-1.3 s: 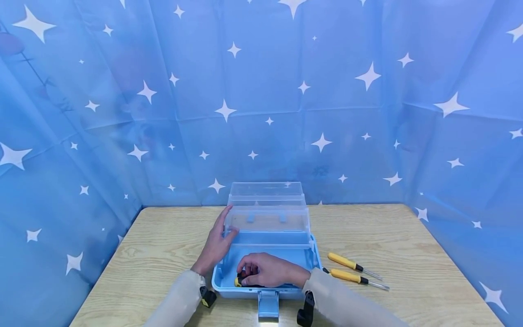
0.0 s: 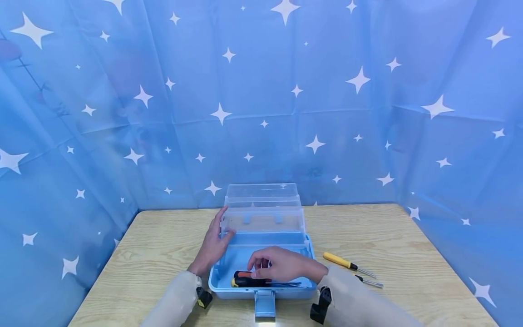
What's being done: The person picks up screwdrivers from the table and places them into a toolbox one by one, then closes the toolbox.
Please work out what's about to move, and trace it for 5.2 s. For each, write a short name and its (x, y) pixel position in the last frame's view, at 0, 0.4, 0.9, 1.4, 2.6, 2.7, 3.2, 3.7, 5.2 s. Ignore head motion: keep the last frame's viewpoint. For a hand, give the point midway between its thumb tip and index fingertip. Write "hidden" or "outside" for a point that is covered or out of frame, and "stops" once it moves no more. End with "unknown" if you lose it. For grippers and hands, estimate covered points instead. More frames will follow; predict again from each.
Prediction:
right hand: (257, 274) (268, 267) (288, 248) (317, 232) (335, 242) (335, 242) (335, 247) stops

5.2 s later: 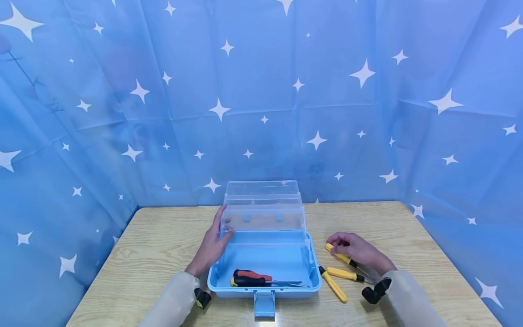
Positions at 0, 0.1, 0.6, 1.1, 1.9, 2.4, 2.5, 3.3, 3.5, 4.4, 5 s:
yellow-handled screwdriver with black collar: (346, 259) (346, 259) (346, 256) (347, 253) (346, 247) (342, 238) (342, 237) (334, 223) (333, 221) (324, 208) (316, 198)
right hand: (336, 247) (336, 247) (336, 245) (338, 241) (337, 236) (335, 229) (334, 227) (326, 216) (325, 214) (317, 201) (308, 193)

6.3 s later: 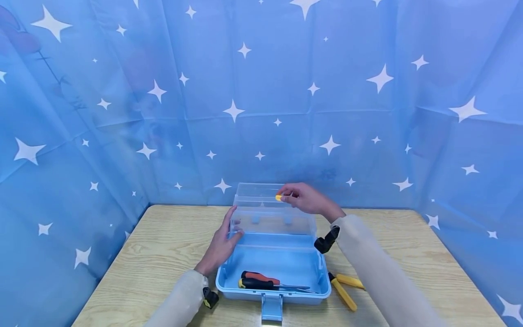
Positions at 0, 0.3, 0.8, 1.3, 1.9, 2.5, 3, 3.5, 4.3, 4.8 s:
yellow-handled screwdriver with black collar: (293, 201) (288, 201) (281, 201) (278, 204) (278, 208) (279, 210) stops
right hand: (285, 198) (280, 199) (272, 200) (269, 203) (269, 207) (269, 210) (269, 210) (269, 210) (270, 210) (273, 207)

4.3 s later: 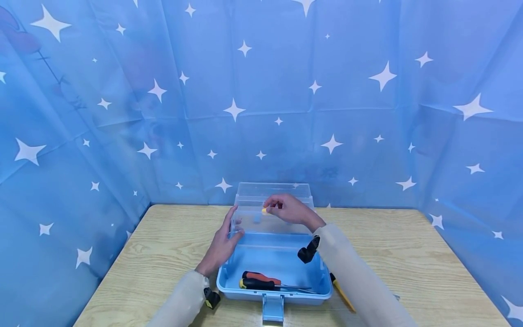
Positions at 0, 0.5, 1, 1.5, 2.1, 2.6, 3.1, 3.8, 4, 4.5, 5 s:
right hand: (272, 210) (274, 207) (279, 204) (288, 203) (298, 207) (309, 210) (318, 216) (328, 229) (330, 233) (335, 240) (340, 249)

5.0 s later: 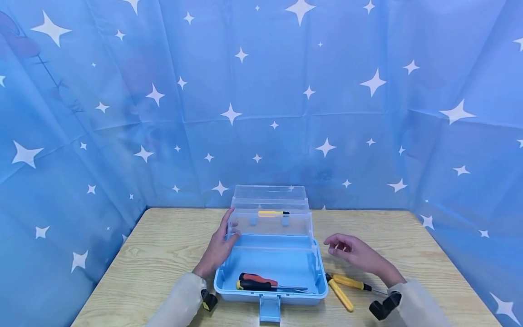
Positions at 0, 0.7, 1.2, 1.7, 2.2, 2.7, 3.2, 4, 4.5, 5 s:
yellow-handled screwdriver with black collar: (360, 285) (360, 285) (360, 285) (358, 280) (358, 279) (359, 280) (356, 278) (355, 275) (356, 272) (352, 271)
right hand: (334, 249) (341, 266) (343, 269) (344, 277) (344, 279) (343, 278) (343, 276) (343, 271) (343, 265) (343, 263)

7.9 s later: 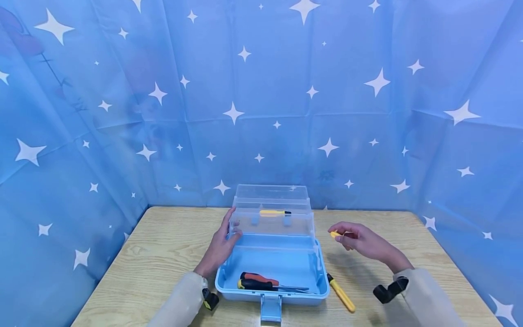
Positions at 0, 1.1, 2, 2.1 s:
yellow-handled screwdriver with black collar: (349, 242) (340, 229) (332, 222) (331, 221)
right hand: (339, 236) (330, 223) (322, 217) (321, 216)

